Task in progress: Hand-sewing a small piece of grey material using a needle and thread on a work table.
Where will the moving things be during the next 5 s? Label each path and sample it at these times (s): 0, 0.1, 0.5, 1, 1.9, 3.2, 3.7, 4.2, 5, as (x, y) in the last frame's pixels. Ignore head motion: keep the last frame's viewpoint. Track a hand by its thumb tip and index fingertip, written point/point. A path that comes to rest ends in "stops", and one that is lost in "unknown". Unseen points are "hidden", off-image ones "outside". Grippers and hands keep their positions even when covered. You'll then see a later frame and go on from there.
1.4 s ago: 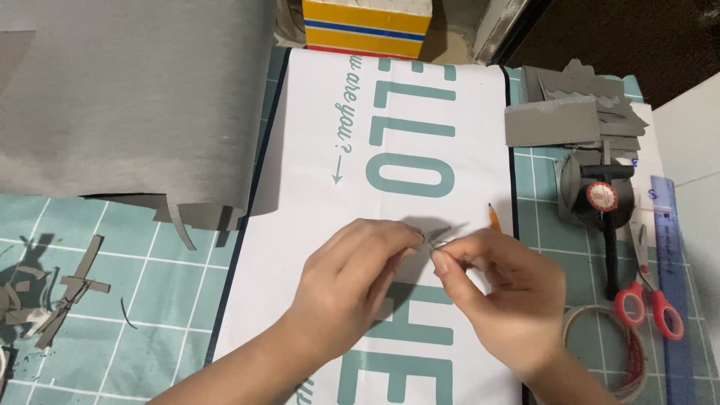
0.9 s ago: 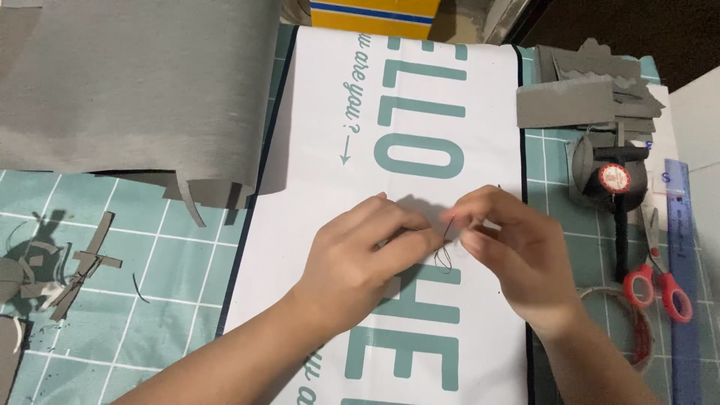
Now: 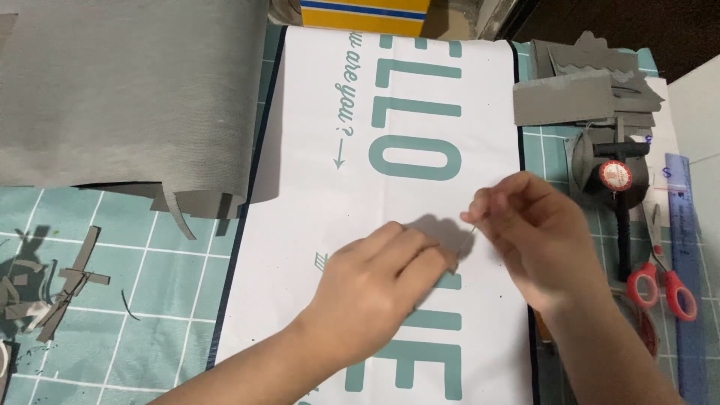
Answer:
small grey fabric piece: (450, 262) (453, 257) (480, 271) (442, 270) (438, 263) (432, 263) (426, 245) (378, 202) (380, 196)
sewing needle with dark thread: (474, 227) (483, 215) (525, 198) (483, 216) (453, 231) (442, 233) (439, 232) (431, 222) (430, 224)
left hand: (422, 245)/(442, 261) (433, 251)/(450, 260) (453, 257)/(460, 210) (435, 243)/(446, 235) (420, 231)/(426, 227) (420, 236)/(425, 230) (412, 244)/(428, 240) (385, 229)/(421, 224) (393, 237)/(422, 229)
right hand: (496, 200)/(494, 202) (497, 197)/(502, 196) (534, 209)/(532, 199) (493, 232)/(494, 212) (464, 252)/(476, 244) (455, 252)/(461, 248) (449, 244)/(453, 243) (433, 224)/(431, 218) (436, 230)/(425, 222)

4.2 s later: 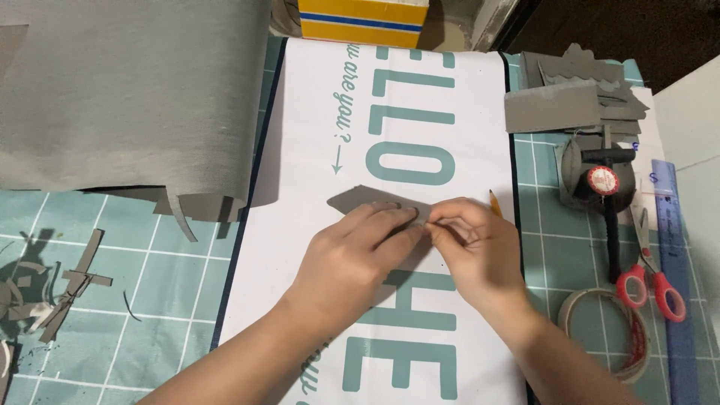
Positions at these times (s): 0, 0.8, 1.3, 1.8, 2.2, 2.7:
small grey fabric piece: (377, 205) (379, 199) (375, 196) (376, 199) (423, 243) (431, 252)
sewing needle with dark thread: (428, 225) (427, 227) (418, 226) (420, 218) (441, 222) (446, 223)
left hand: (383, 231)/(418, 226) (391, 239)/(419, 231) (385, 245)/(416, 230) (390, 232)/(420, 222) (432, 235)/(435, 226) (433, 243)/(435, 234)
right hand: (430, 227)/(428, 221) (433, 233)/(422, 225) (423, 231)/(419, 227) (426, 228)/(424, 232) (457, 204)/(439, 221) (452, 208)/(446, 221)

